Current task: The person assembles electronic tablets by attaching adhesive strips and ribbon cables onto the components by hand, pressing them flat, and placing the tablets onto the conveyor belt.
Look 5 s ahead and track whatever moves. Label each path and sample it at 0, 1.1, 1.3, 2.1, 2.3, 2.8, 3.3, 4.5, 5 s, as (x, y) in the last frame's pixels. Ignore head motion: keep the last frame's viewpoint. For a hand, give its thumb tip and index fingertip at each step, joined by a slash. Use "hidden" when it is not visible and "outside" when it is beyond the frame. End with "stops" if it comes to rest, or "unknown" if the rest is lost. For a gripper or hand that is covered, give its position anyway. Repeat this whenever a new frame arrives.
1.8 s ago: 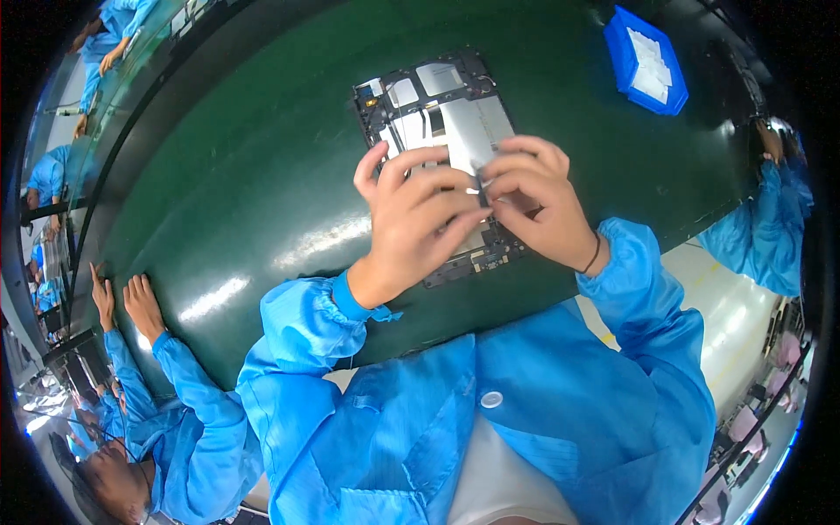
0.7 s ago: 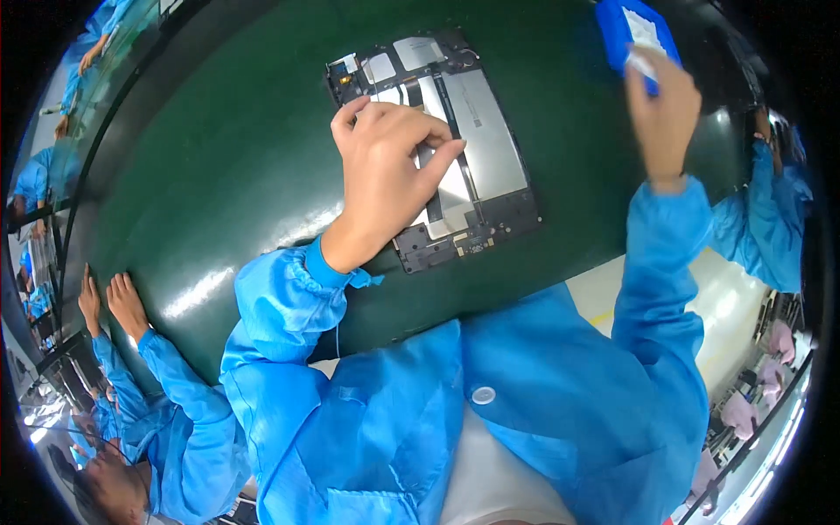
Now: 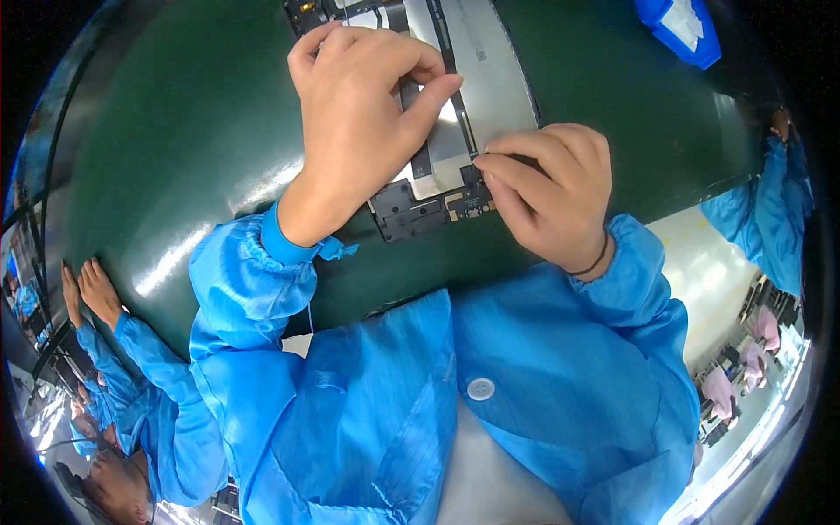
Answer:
open tablet chassis: (423, 89) (423, 89) (423, 89) (416, 67) (347, 33) hidden hidden hidden hidden
open tablet chassis: hidden hidden hidden hidden hidden hidden outside (491, 58) (488, 54)
narrow black ribbon cable: (453, 79) (451, 84) (453, 82) outside outside outside outside hidden hidden
wide black ribbon cable: hidden hidden hidden hidden hidden hidden hidden (474, 68) (496, 117)
left hand: (447, 81)/(437, 77) (443, 86)/(432, 84) (440, 87)/(433, 77) (382, 147)/(327, 88) (313, 128)/(281, 79) (289, 104)/(242, 78) (325, 103)/(283, 64) (473, 207)/(409, 123) (480, 112)/(473, 92)
right hand: (497, 176)/(490, 163) (492, 175)/(488, 164) (492, 175)/(487, 162) (501, 112)/(517, 48) (458, 54)/outside unknown

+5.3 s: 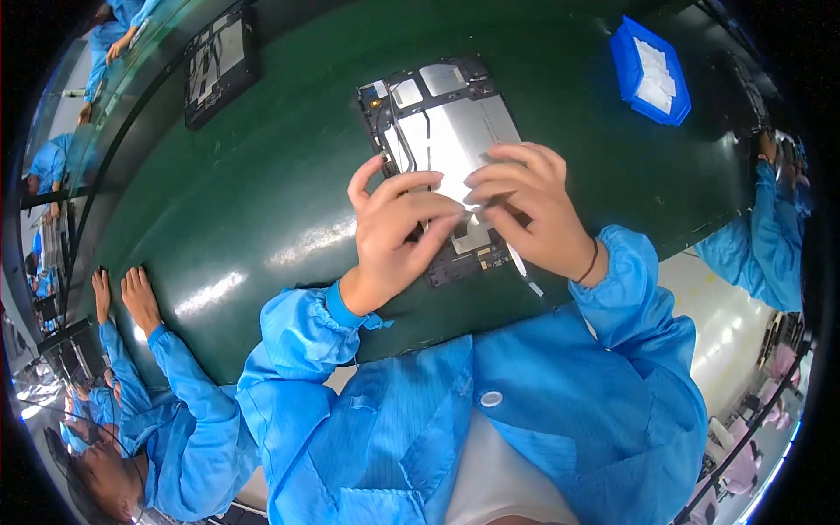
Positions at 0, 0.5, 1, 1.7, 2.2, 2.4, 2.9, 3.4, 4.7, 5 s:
wide black ribbon cable: (466, 220) (469, 263) (467, 255) (453, 182) stops
narrow black ribbon cable: (520, 264) (520, 264) (520, 264) (520, 264) (520, 264) (527, 272) (519, 286) (526, 276) (486, 179) (487, 174)
white adhesive backing strip: hidden (468, 265) (544, 96) hidden hidden hidden hidden hidden hidden hidden
white adhesive backing strip: (517, 261) (517, 261) (517, 261) (517, 261) (517, 261) (517, 261) (517, 288) (551, 152) hidden hidden
left hand: (451, 217)/(454, 210) (448, 248)/(468, 245) (451, 227)/(460, 226) (449, 177)/(444, 166) (430, 171)/(408, 128) (449, 202)/(460, 187) (480, 253)/(503, 247) (491, 257)/(494, 263) (478, 181)/(464, 178) (475, 181)/(463, 178)
right hand: (490, 210)/(481, 199) (481, 229)/(473, 217) (559, 94)/(560, 90) (498, 268)/(470, 240) (518, 196)/(482, 171) (532, 248)/(502, 243) (514, 231)/(498, 218) (554, 139)/(547, 137) (512, 244)/(509, 233) (510, 241)/(509, 231)

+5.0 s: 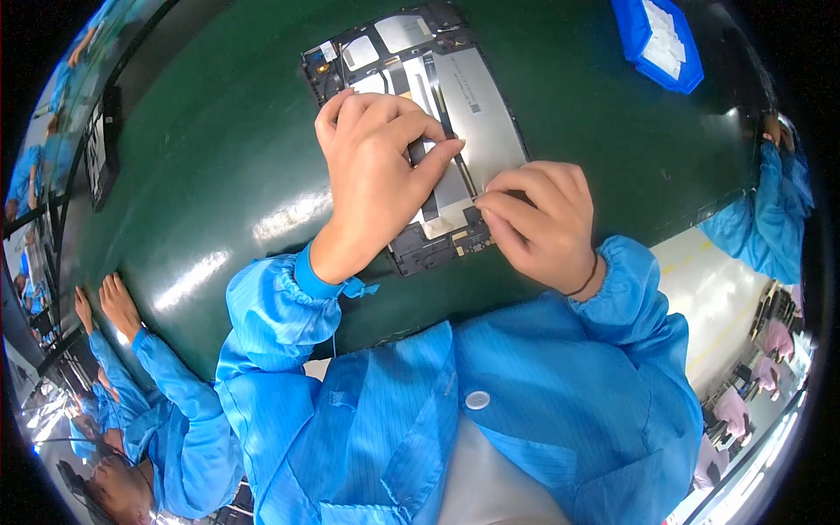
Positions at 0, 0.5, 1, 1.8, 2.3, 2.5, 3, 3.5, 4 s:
open tablet chassis: (420, 134) (420, 134) (420, 134) (420, 135) (447, 101) outside outside outside outside
narrow black ribbon cable: (453, 140) (457, 141) (458, 138) (459, 136) outside stops
left hand: (449, 144)/(433, 142) (453, 145)/(438, 143) (454, 143)/(438, 140) (405, 138)/(313, 77) (392, 167)/(367, 120) (376, 129)/(346, 88) (455, 115)/(455, 93) (500, 112)/(507, 108) (531, 134)/(532, 125)
right hand: (494, 213)/(491, 203) (497, 214)/(492, 203) (498, 211)/(495, 201) (492, 160)/(473, 113) (524, 115)/(517, 63) outside outside (419, 16)/(400, 0) (506, 102)/(479, 99)

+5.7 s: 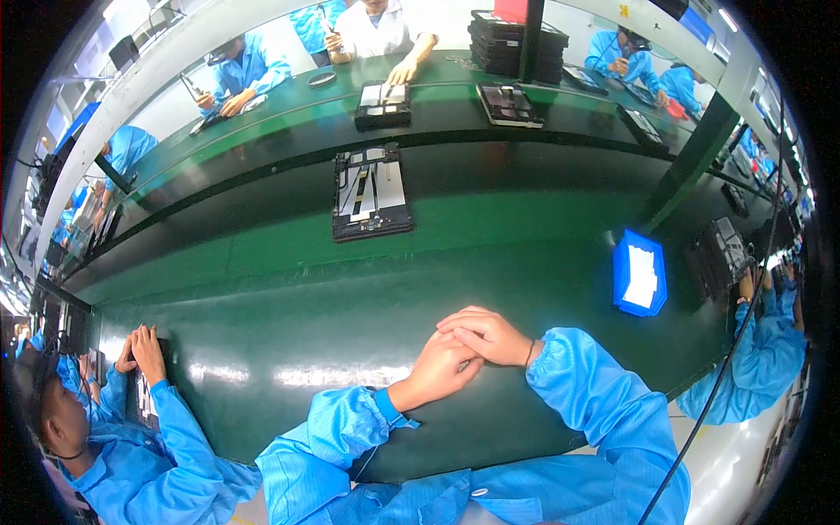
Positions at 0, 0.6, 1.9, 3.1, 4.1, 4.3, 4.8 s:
right hand: (458, 334)/(445, 330) (468, 333)/(454, 331) (487, 332)/(471, 330) (499, 328)/(485, 326) (508, 322)/(493, 321) (510, 322)/(495, 320) unknown

